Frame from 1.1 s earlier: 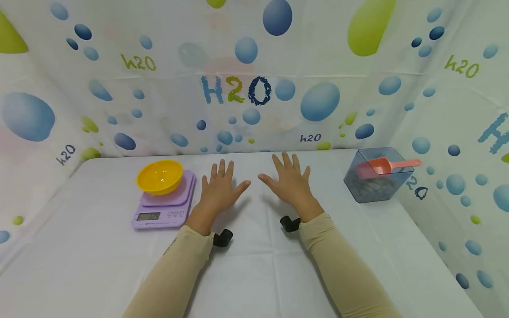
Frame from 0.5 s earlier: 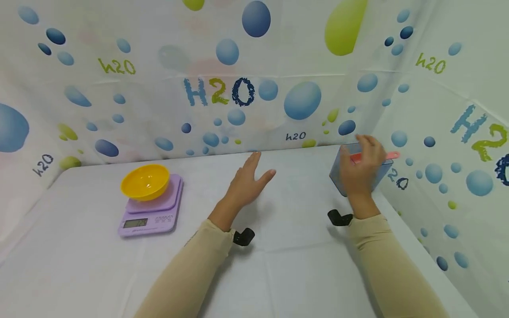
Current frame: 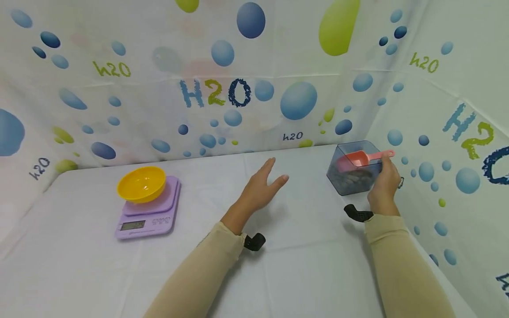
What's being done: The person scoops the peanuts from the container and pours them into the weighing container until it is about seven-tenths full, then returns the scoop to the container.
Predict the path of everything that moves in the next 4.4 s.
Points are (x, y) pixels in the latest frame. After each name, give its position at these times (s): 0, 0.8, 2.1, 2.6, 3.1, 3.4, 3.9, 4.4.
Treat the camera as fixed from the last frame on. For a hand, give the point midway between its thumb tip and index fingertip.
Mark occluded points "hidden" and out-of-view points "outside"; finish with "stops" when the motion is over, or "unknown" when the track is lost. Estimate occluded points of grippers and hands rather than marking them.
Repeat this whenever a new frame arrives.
translucent blue-gray peanut container: (354, 170) (312, 171) (248, 188) stops
pink plastic scoop: (364, 158) (319, 159) (246, 177) (243, 178) (241, 177) (240, 177) (250, 164) (249, 173)
left hand: (275, 167) (269, 165) (224, 171) (222, 170) (223, 171) stops
right hand: (377, 154) (324, 153) (253, 174) (254, 173) (247, 177) (244, 179) (253, 166) (249, 172)

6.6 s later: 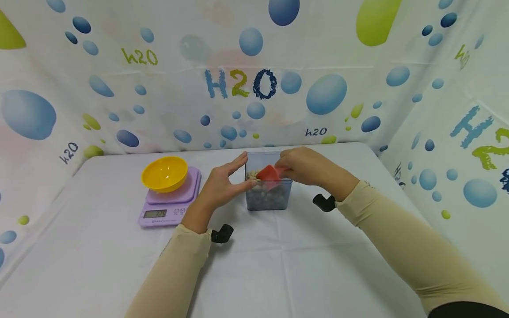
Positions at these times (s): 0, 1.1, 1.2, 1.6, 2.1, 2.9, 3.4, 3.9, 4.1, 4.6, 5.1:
pink plastic scoop: (270, 174) (270, 169) (271, 169) (271, 168) (273, 166) (269, 152) (235, 151) (206, 155) (195, 157) (178, 162) (175, 168)
small scoopful of peanuts: hidden hidden hidden (259, 171) (261, 166) (256, 154) (221, 153) (191, 158) (182, 160) (165, 163) (164, 170)
right hand: (272, 176) (272, 170) (272, 169) (274, 167) (279, 165) (275, 151) (241, 150) (211, 155) (201, 157) (182, 161) (178, 169)

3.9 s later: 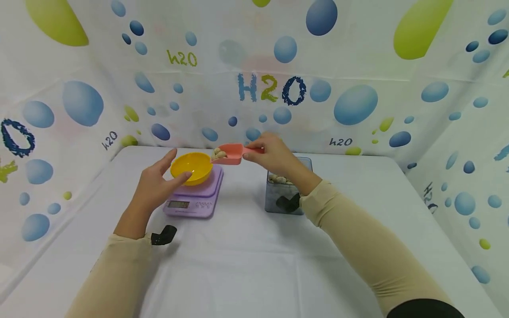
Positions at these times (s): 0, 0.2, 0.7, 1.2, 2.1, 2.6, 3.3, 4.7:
pink plastic scoop: (232, 154) (223, 155) (206, 158) (202, 164) (201, 163) (206, 161) (233, 152) (303, 167)
small scoopful of peanuts: (219, 155) (210, 156) (194, 158) (192, 164) (191, 171) (195, 173) stops
right hand: (237, 153) (228, 155) (210, 157) (205, 165) (204, 162) (208, 159) (236, 152) (309, 168)

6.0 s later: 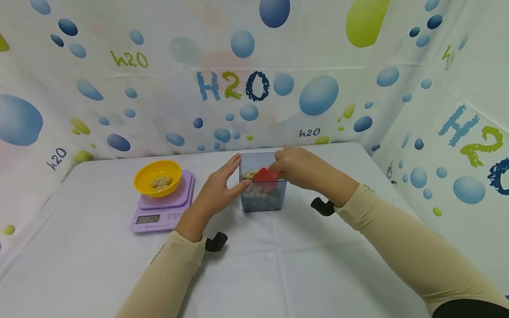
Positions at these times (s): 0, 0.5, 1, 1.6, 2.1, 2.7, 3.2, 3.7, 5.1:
right hand: (268, 177) (267, 178) (264, 176) (264, 179) (263, 178) (265, 174) (265, 169) (262, 173) (277, 166)

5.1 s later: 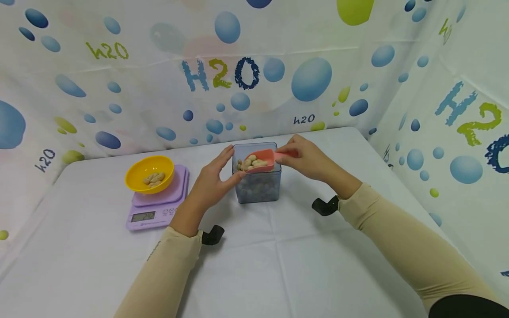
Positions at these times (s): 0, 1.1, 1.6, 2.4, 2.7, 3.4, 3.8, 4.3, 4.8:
pink plastic scoop: (262, 160) (256, 148) (230, 140) (181, 152) (171, 155) (162, 162) (162, 161) (159, 163) (165, 163)
larger scoopful of peanuts: (252, 163) (248, 150) (223, 142) (174, 153) (165, 157) (157, 164) (159, 166) (156, 173) (155, 177)
right hand: (269, 156) (263, 144) (238, 138) (188, 149) (178, 152) (164, 159) (165, 160) (163, 161) (169, 158)

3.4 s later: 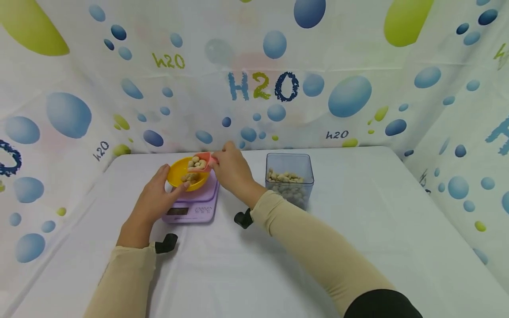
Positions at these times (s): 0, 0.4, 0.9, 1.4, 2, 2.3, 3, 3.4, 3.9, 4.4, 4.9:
pink plastic scoop: (203, 162) (203, 161) (201, 163) (207, 163) (244, 153) (278, 152) (299, 163) (293, 165) (289, 171) stops
larger scoopful of peanuts: (197, 163) (199, 166) (196, 171) (194, 175) stops
right hand: (205, 160) (206, 160) (204, 161) (211, 159) (248, 150) (283, 151) (303, 157) (295, 162) (292, 170) (290, 174) (287, 171)

